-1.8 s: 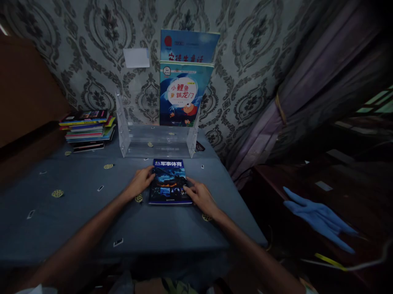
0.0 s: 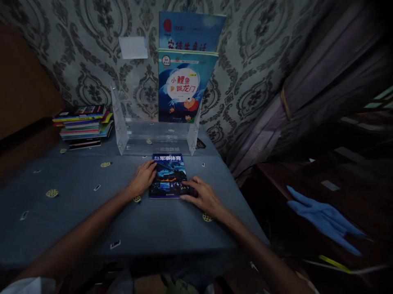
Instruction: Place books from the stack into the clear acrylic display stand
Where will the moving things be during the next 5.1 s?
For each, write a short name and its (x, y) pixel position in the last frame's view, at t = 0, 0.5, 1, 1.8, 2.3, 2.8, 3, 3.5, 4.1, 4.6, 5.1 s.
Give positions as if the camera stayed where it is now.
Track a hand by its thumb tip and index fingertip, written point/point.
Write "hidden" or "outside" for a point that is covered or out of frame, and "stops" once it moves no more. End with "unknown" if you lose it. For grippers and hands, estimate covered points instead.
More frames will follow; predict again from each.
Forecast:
left hand: (155, 171)/(158, 164) (155, 167)/(157, 160) (157, 162)/(159, 158) (172, 161)/(177, 158) (177, 160)/(184, 157) (178, 161)/(184, 158) (178, 161)/(184, 158) (179, 162)/(186, 160) (180, 163)/(185, 160) (180, 167)/(185, 164) (179, 167)/(186, 164)
right hand: (180, 195)/(180, 183) (179, 175)/(176, 169) (180, 172)/(175, 167) (179, 174)/(175, 167) (179, 173)/(176, 167) (180, 173)/(176, 168) (180, 173)/(176, 168) (180, 173)/(175, 168) (184, 170)/(179, 170) stops

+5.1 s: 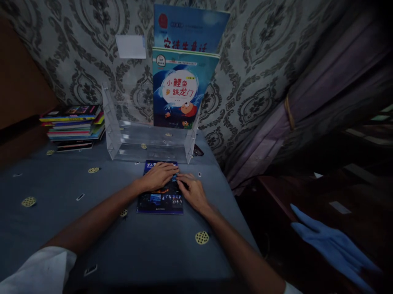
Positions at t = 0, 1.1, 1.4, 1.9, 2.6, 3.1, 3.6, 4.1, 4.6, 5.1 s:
left hand: (173, 176)/(180, 173) (173, 177)/(180, 172) (173, 176)/(180, 173) (173, 176)/(179, 173) (153, 168)/(156, 164) (153, 169)/(157, 165) (154, 169)/(157, 165) (154, 169)/(154, 167) (152, 169)/(152, 168) (150, 168)/(152, 168)
right hand: (178, 181)/(172, 180) (178, 182)/(172, 180) (178, 182)/(172, 180) (178, 182)/(172, 180) (179, 182)/(172, 179) (162, 173)/(158, 166) (176, 171)/(172, 166) (176, 170)/(174, 166) (174, 170)/(172, 166) (173, 169)/(169, 165)

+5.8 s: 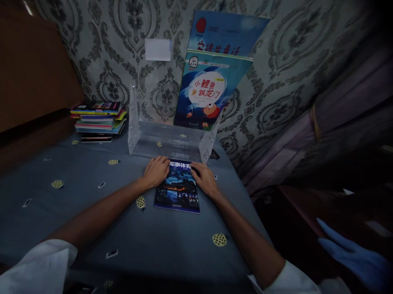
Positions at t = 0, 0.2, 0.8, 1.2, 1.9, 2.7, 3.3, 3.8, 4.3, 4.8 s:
left hand: (168, 166)/(170, 164) (168, 166)/(170, 164) (168, 166)/(170, 163) (168, 166)/(170, 163) (188, 169)/(194, 166) (188, 171)/(194, 169) (188, 204)/(201, 206) (178, 183)/(187, 182) (160, 164)/(166, 161) (164, 166)/(167, 162)
right hand: (190, 170)/(187, 166) (191, 170)/(187, 166) (192, 169)/(187, 166) (192, 169)/(187, 166) (197, 167)/(192, 158) (197, 168)/(189, 159) (193, 167)/(189, 160) (192, 168)/(189, 161) (192, 169)/(189, 161) (190, 169)/(186, 165)

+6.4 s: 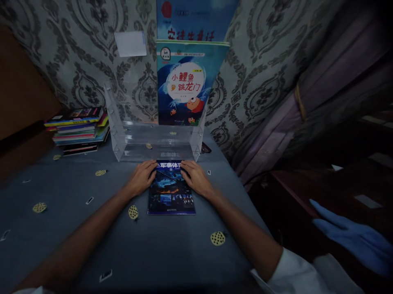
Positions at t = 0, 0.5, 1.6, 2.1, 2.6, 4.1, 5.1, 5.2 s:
left hand: (156, 171)/(159, 164) (160, 173)/(162, 165) (158, 200)/(168, 191) unknown

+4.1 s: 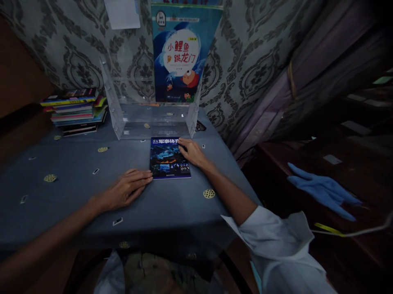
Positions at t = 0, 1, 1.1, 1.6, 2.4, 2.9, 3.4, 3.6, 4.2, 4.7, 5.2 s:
left hand: (143, 187)/(157, 180) (184, 186)/(192, 180) (180, 181)/(188, 177) (157, 158)/(159, 149) (157, 159)/(160, 149) (162, 155)/(161, 144) (177, 147)/(181, 141) (180, 145)/(184, 141) (179, 149)/(185, 145) (180, 159)/(188, 154) (181, 180)/(192, 177)
right hand: (179, 147)/(174, 142) (179, 147)/(176, 141) (179, 147)/(175, 141) (167, 153)/(163, 144) (167, 166)/(171, 152) (172, 164)/(174, 151) (172, 164)/(175, 150) (172, 164)/(176, 151) (189, 144)/(187, 140) (190, 142)/(185, 142) (189, 141)/(182, 145)

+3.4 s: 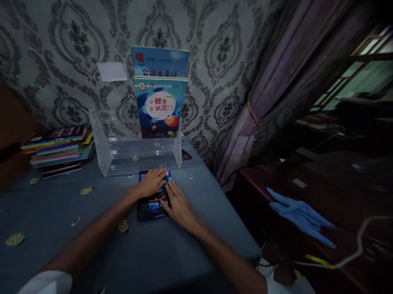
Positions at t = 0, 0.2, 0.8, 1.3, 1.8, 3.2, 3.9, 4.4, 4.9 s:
left hand: (165, 180)/(168, 173) (167, 178)/(171, 173) (166, 183)/(173, 177) (168, 195)/(176, 188) (170, 221)/(181, 215) (143, 187)/(145, 177) stops
right hand: (160, 201)/(163, 184) (160, 201)/(164, 184) (175, 178)/(173, 172) (176, 176)/(172, 174) (176, 176)/(170, 177) (145, 188)/(142, 178) (159, 183)/(159, 173) (160, 194)/(159, 182) (161, 206)/(159, 191)

